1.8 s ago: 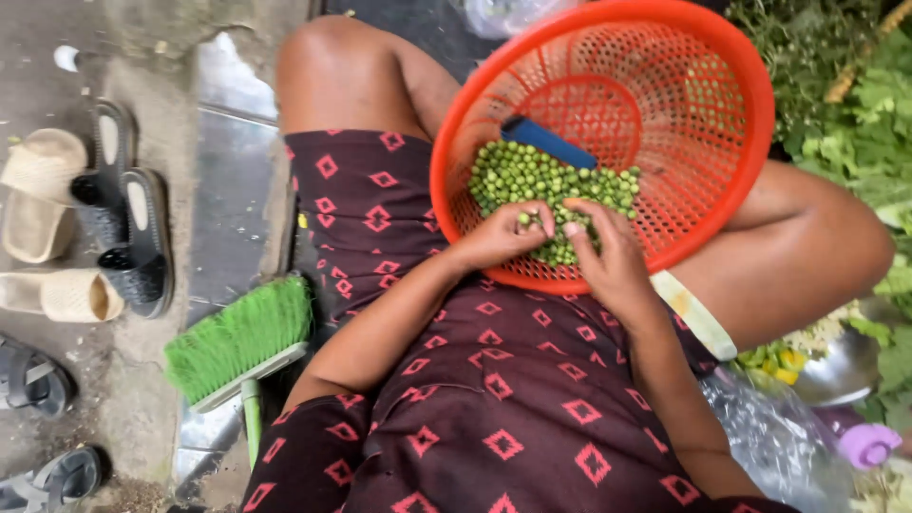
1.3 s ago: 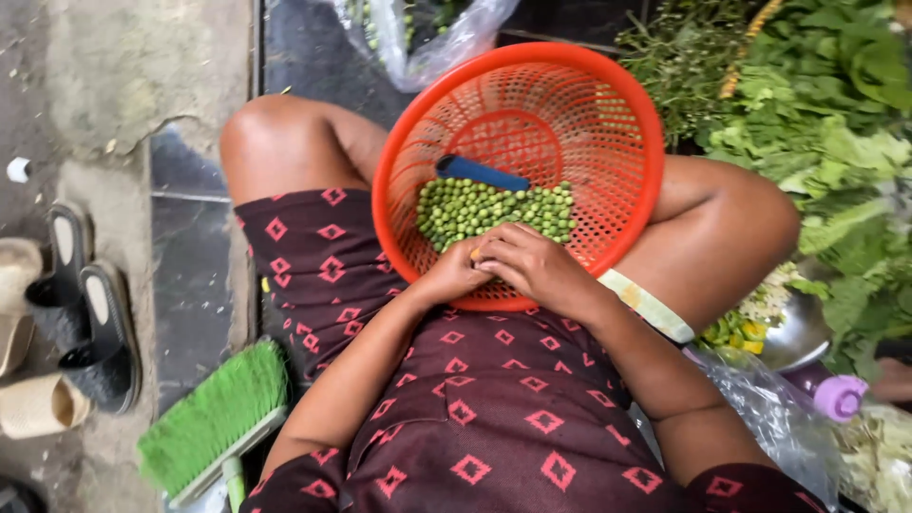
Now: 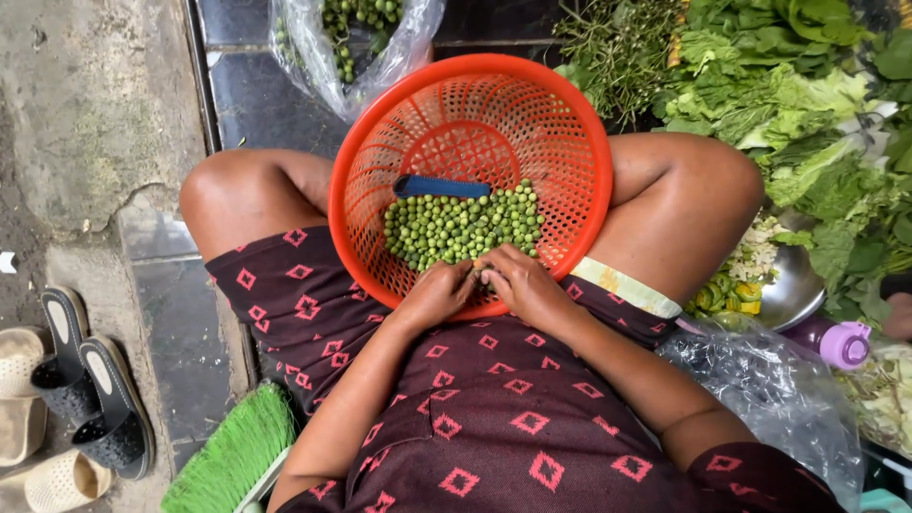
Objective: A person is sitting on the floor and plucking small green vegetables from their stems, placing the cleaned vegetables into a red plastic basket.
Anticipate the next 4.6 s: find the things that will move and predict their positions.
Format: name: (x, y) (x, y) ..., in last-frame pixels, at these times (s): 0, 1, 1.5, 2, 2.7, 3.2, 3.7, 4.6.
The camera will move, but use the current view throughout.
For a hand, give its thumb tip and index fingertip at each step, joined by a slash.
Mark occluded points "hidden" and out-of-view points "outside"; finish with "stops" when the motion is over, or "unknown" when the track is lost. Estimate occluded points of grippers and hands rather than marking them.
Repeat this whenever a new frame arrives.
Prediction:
small green stem with a few berries: (480, 274) (475, 258) (495, 238) (669, 84) hidden hidden hidden hidden
cluster of green pea eggplants: hidden hidden hidden hidden hidden outside (367, 14) hidden
left hand: (480, 279)/(472, 285) (477, 270)/(468, 275) (475, 269)/(478, 239) (476, 271)/(493, 270) (478, 275)/(490, 275) (472, 268)/(488, 271) (472, 264)/(489, 269) (469, 260)/(487, 265)
right hand: (487, 274)/(476, 267) (478, 256)/(467, 237) (500, 235)/(495, 224) (641, 78)/(659, 51) (373, 6)/(368, 9) (389, 48)/outside (381, 32)/(360, 19) (334, 66)/(324, 69)

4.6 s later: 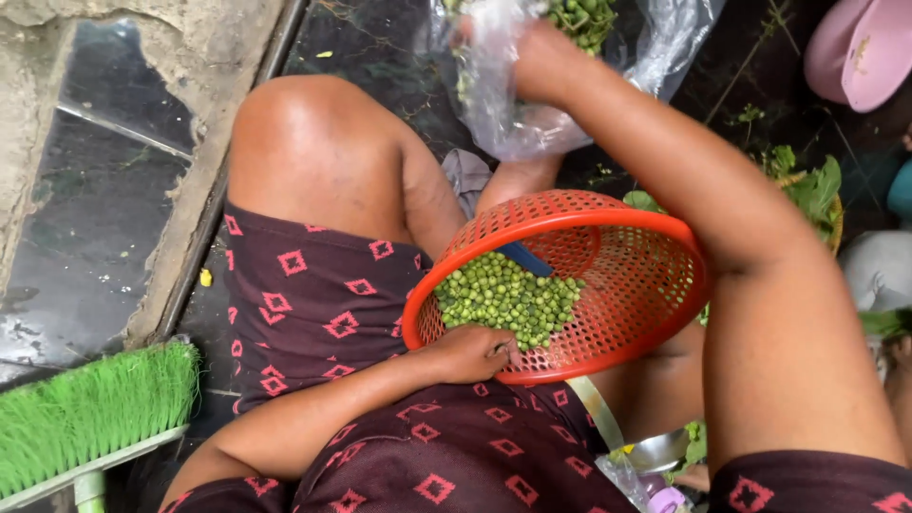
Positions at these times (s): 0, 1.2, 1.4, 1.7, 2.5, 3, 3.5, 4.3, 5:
cluster of green pea eggplants: hidden (761, 101) (776, 114) hidden hidden hidden hidden hidden hidden
cluster of green pea eggplants: hidden hidden hidden hidden hidden (583, 47) (678, 45) hidden hidden
right hand: (494, 60)/(479, 50) (824, 82)/(835, 69) (867, 81)/(888, 82) (608, 98)/(604, 69) (566, 51)/(569, 62) (604, 44)/(592, 35) (728, 58)/(752, 43) (535, 89)/(554, 55) (531, 83)/(538, 60)

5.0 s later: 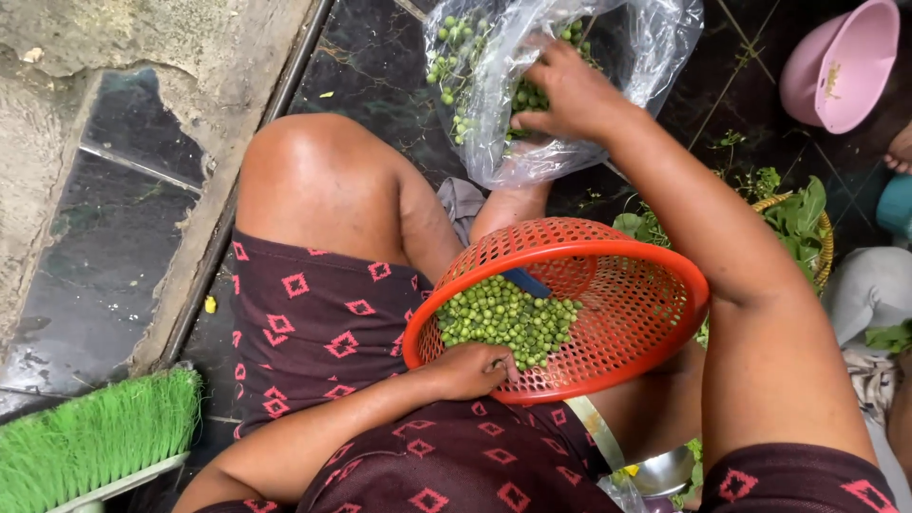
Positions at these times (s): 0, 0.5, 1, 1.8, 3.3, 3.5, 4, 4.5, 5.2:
branched sprig of green pea eggplants: hidden hidden hidden (608, 68) (538, 320) (538, 320) (538, 320) (538, 320) (526, 319)
right hand: (514, 111)/(521, 90) (601, 77)/(584, 56) unknown

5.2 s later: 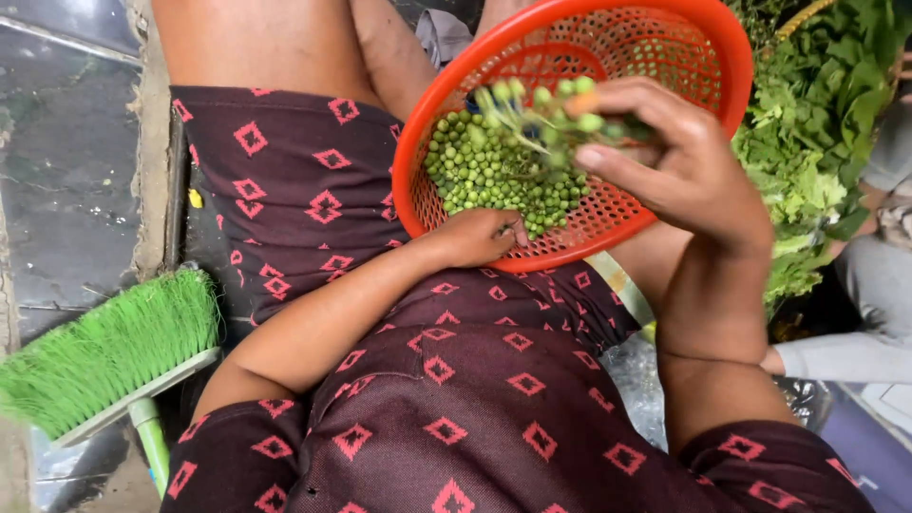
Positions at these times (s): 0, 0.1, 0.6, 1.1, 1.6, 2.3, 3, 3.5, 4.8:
branched sprig of green pea eggplants: (541, 183) (539, 183) (530, 184) (525, 190) (545, 262) (507, 229) (512, 214) (510, 224) (508, 212)
large cluster of green pea eggplants: (549, 125) (515, 116) (477, 132) stops
left hand: (513, 235)/(525, 246) (512, 236)/(524, 246) (514, 240)/(521, 245) (512, 239)/(519, 245) (512, 242)/(523, 246) (515, 236)/(521, 226) (526, 234)/(497, 247) (529, 247)/(506, 261) (520, 249)/(497, 253)
right hand: (586, 155)/(579, 109) (573, 137)/(571, 102) (530, 194)/(524, 171) (528, 176)/(526, 163) (570, 274)/(571, 272) (544, 228)/(540, 235) (576, 207)/(568, 206) (573, 222)/(579, 259) (587, 204)/(574, 203)

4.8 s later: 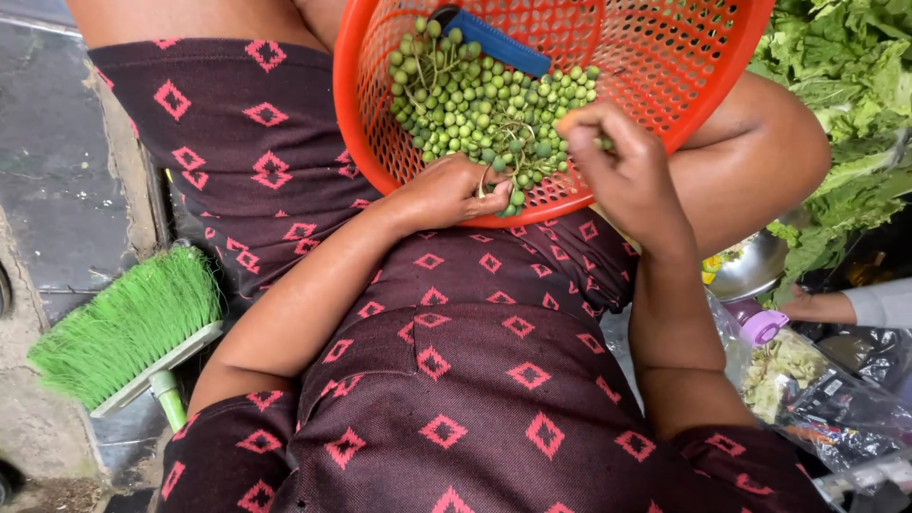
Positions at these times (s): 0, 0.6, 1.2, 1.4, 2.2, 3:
branched sprig of green pea eggplants: (513, 161) (507, 174) (513, 176) (512, 181) (506, 194) (505, 193)
left hand: (510, 199)/(487, 206) (506, 207)/(497, 208) (506, 213)/(499, 217) (507, 222)/(493, 229) (509, 222)/(496, 224) (510, 228)/(487, 229)
right hand: (573, 136)/(561, 137) (569, 203)/(579, 241) (535, 187)/(531, 175) (530, 205)/(526, 197) (509, 185)/(524, 169) (549, 202)/(554, 212)

